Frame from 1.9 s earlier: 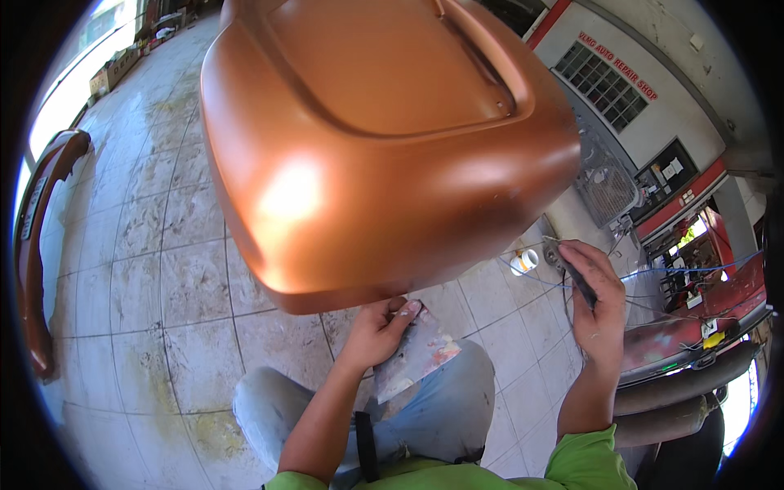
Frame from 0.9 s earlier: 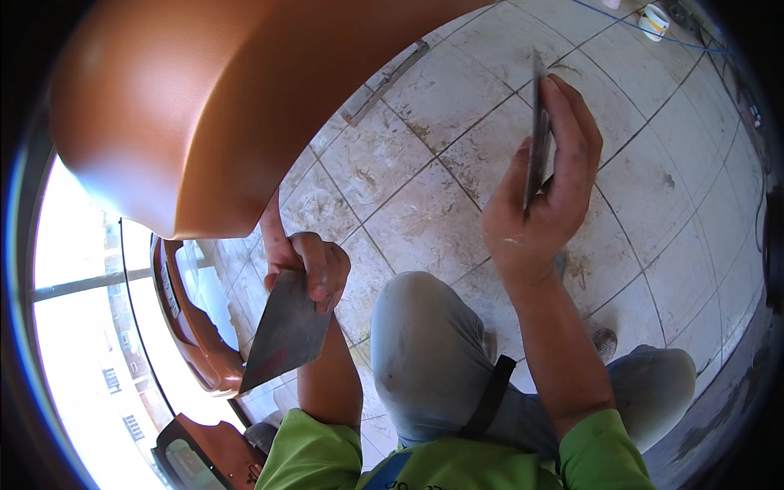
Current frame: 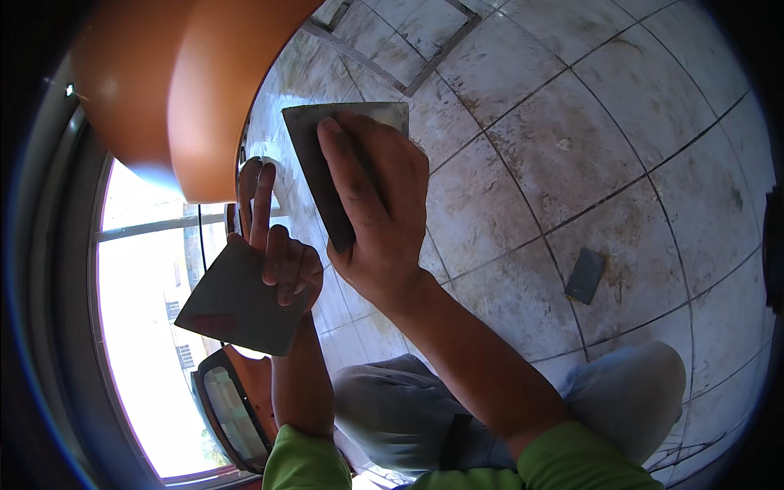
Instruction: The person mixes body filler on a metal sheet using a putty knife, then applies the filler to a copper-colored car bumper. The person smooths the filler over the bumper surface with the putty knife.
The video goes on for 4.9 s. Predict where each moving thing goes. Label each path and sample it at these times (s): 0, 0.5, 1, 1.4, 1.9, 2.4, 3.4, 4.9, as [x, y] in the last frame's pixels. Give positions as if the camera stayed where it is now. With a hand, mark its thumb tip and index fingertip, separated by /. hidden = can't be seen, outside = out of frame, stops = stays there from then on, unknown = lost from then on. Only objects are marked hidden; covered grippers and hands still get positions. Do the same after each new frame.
red-stained metal mixing sheet: [240, 300] [238, 272] [240, 268] [243, 263] [241, 262] [243, 260] stops
steel putty knife with dark grip: [345, 159] [340, 128] [333, 111] [335, 101] [323, 123] [342, 133] [381, 96] [307, 164]
left hand: [223, 233]/[266, 175] [225, 234]/[237, 187] [231, 227]/[238, 209] [229, 226]/[240, 199] [229, 231]/[238, 207] [237, 224]/[236, 171] [238, 223]/[238, 184] [240, 221]/[241, 214]
right hand: [326, 191]/[322, 124] [328, 150]/[290, 118] [335, 132]/[284, 111] [330, 126]/[284, 100] [324, 142]/[283, 113] [371, 154]/[351, 120] [387, 81]/[399, 30] [332, 193]/[265, 168]

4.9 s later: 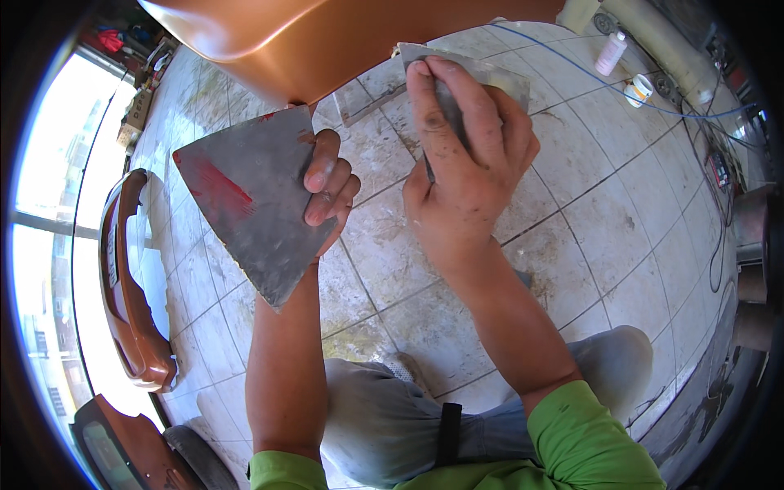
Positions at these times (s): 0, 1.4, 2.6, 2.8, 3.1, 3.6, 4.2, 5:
red-stained metal mixing sheet: [257, 196] [256, 196] [194, 371] [122, 429] hidden hidden [77, 86] [80, 129]
steel putty knife with dark grip: [461, 100] [466, 100] [212, 392] [156, 434] hidden hidden [84, 71] [96, 121]
left hand: [267, 144]/[314, 119] [270, 140]/[315, 121] [172, 362]/[176, 334] [106, 402]/[111, 374] unknown
right hand: [431, 145]/[409, 79] [438, 144]/[405, 83] [273, 468]/[145, 415] outside/[108, 459] unknown

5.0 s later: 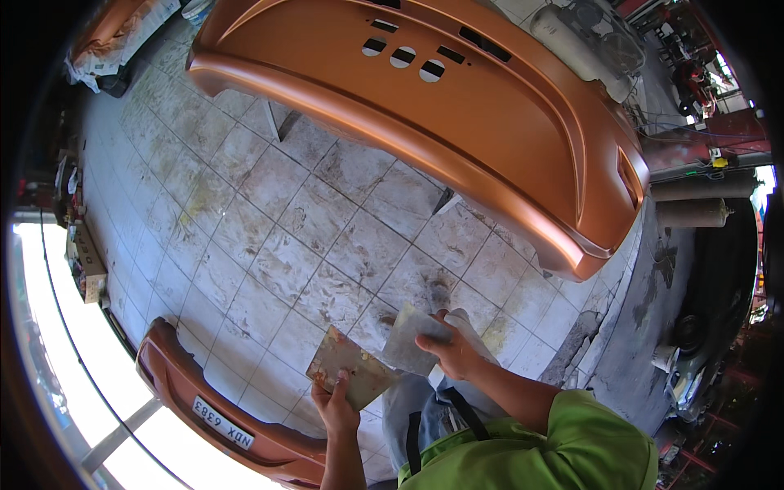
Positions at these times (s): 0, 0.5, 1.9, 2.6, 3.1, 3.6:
red-stained metal mixing sheet: [350, 369] [300, 316] [210, 266] [162, 275] [109, 206] [77, 170]
steel putty knife with dark grip: [415, 341] [364, 333] [278, 285] [175, 257] [94, 186] [94, 124]
left hand: [341, 371]/[334, 360] [288, 315]/[277, 306] [195, 261]/[201, 257] [152, 270]/[158, 265] [110, 208]/[110, 207] [74, 169]/[74, 172]
right hand: [415, 342]/[412, 321] [382, 352]/[347, 333] [271, 304]/[253, 288] [178, 287]/[158, 269] [101, 201]/[84, 183] [91, 123]/[100, 123]

